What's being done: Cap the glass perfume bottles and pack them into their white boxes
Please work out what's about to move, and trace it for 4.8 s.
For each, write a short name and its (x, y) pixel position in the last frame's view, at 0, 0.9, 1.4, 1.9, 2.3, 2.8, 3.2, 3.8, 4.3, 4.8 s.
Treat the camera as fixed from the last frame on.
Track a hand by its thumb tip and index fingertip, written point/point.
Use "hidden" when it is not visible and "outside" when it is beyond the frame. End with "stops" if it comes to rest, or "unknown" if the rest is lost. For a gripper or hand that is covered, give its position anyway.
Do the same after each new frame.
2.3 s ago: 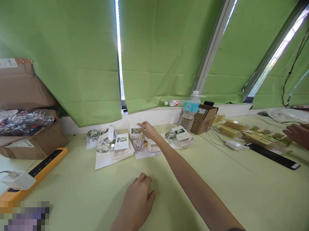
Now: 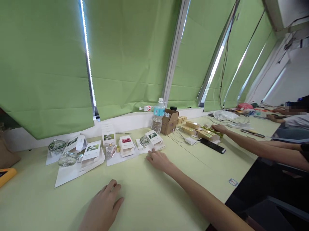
round glass perfume bottle: (144, 141) (149, 163) (135, 182) (114, 193) (110, 192) (83, 191) (72, 190) stops
small silver bottle cap: (144, 147) (148, 173) (134, 200) (109, 215) (109, 215) (109, 215) (120, 205) (122, 200) (125, 201) (124, 201)
white perfume box with white flower picture: (154, 139) (164, 160) (153, 180) (120, 199) stops
white cardboard box insert: (143, 150) (151, 180) (137, 211) (108, 218) stops
left hand: (118, 196)/(122, 193) (113, 190)/(116, 186) (108, 186)/(109, 182) (99, 202)/(107, 187) (108, 197)/(109, 190) (81, 197)/(79, 197) (70, 195)/(66, 197) (71, 197)/(66, 198) (72, 190)/(66, 183) (70, 187)/(66, 182)
right hand: (148, 158)/(150, 155) (155, 194)/(155, 182) outside/(142, 207) outside/(123, 220) outside/(119, 219) outside/(118, 221) (117, 213)/(123, 225) (133, 205)/(121, 192) (132, 199)/(125, 203) (129, 197)/(126, 205)

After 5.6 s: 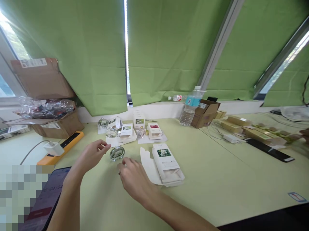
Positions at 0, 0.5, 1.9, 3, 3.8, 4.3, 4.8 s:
small silver bottle cap: (119, 172) (113, 167) (108, 168) stops
white perfume box with white flower picture: (165, 158) (165, 158) (165, 158) (165, 158) (165, 158) (165, 158) (174, 157)
left hand: (113, 146)/(109, 150) (110, 145)/(107, 148) (111, 147)/(107, 148) (109, 147)/(107, 147) (111, 142)/(109, 145) (139, 150)/(136, 147) (149, 162)/(147, 157)
right hand: (127, 172)/(123, 173) (116, 169)/(116, 164) (109, 179)/(109, 174) (109, 174)/(106, 172) (119, 178)/(111, 172) (170, 143)/(173, 148) (167, 151)/(168, 152)

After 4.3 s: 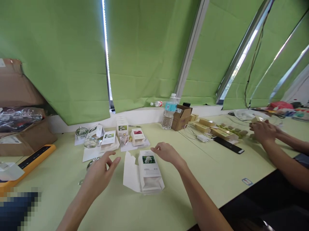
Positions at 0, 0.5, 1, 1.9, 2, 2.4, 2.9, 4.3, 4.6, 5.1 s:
white perfume box with white flower picture: (150, 165) (148, 164) (146, 159) (148, 153) (145, 155) (138, 161) (133, 157) (130, 157) (126, 154) (123, 152)
white cardboard box insert: (134, 176) (134, 179) (129, 172) (150, 161) stops
left hand: (119, 159)/(116, 155) (129, 171)/(129, 165) (121, 166)/(119, 156) (129, 158)/(127, 157) (127, 155)/(128, 156) (134, 163)/(129, 157) (131, 158)/(129, 153) (127, 158)/(129, 155) (125, 156)/(124, 152) (122, 154)/(122, 150)
right hand: (151, 147)/(154, 152) (149, 156)/(150, 157) (150, 147)/(150, 148) (154, 141)/(152, 143) (151, 142)/(149, 144) (146, 146)/(143, 147) (141, 156)/(139, 162) (139, 154)/(143, 165) (141, 153)/(137, 158) (136, 168)/(134, 148)

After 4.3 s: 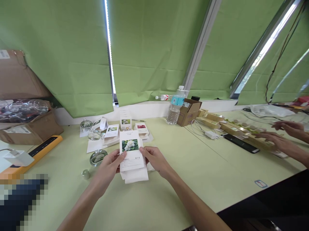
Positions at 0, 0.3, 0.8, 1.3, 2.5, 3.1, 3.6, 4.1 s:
white perfume box with white flower picture: (131, 151) (127, 148) (124, 146) (125, 146) (127, 147) (127, 148) stops
left hand: (128, 152)/(131, 149) (125, 150)/(125, 145) (122, 148)/(123, 144) (124, 149)/(124, 146) (124, 150)/(126, 146) (124, 150)/(127, 146) (126, 151)/(129, 146) (126, 152)/(129, 147)
right hand: (140, 148)/(145, 160) (143, 148)/(138, 153) (137, 162)/(136, 142) (136, 161)/(136, 144) (133, 165)/(136, 141) (129, 174)/(136, 141) stops

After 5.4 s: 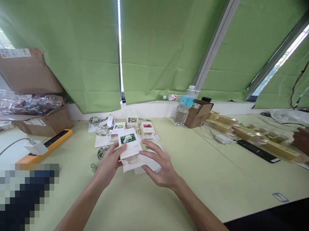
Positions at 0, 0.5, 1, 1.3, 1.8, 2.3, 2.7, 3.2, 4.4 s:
left hand: (127, 144)/(127, 141) (129, 145)/(120, 136) (129, 145)/(129, 137) (131, 147)/(134, 141) (138, 158)/(136, 144) (137, 158)/(135, 145) (137, 157)/(135, 145) (138, 154)/(135, 144) (142, 158)/(133, 139)
right hand: (146, 165)/(140, 153) (143, 165)/(137, 157) (144, 163)/(138, 157) (145, 162)/(139, 157) (146, 160)/(141, 157) (146, 159)/(144, 157) (147, 157)/(145, 152) (146, 157)/(144, 147) (147, 157)/(144, 139)

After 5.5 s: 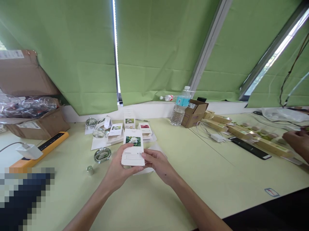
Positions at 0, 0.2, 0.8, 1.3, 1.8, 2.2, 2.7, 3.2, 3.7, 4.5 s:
white perfume box with white flower picture: (133, 148) (133, 147) (132, 147) (135, 148) (137, 151) (138, 151) (164, 132) (164, 135) (156, 143) (155, 144)
white cardboard box insert: (144, 169) (144, 169) (144, 169) (144, 169) (144, 169) (144, 169) (147, 160) (140, 157) (131, 154) (125, 151)
left hand: (143, 165)/(134, 146) (142, 165)/(134, 146) (140, 164)/(133, 147) (129, 149)/(127, 141) (133, 154)/(132, 145) (130, 150)/(131, 145) (135, 160)/(129, 155) (123, 156)/(124, 152) (115, 153)/(116, 148) (110, 148)/(111, 145)
right hand: (143, 153)/(136, 150) (143, 154)/(135, 154) (142, 155)/(135, 155) (143, 155)/(137, 149) (143, 156)/(138, 149) (145, 155)/(141, 146) (164, 138)/(167, 134) (162, 141)/(168, 137) (158, 150)/(161, 144) (174, 137)/(173, 134)

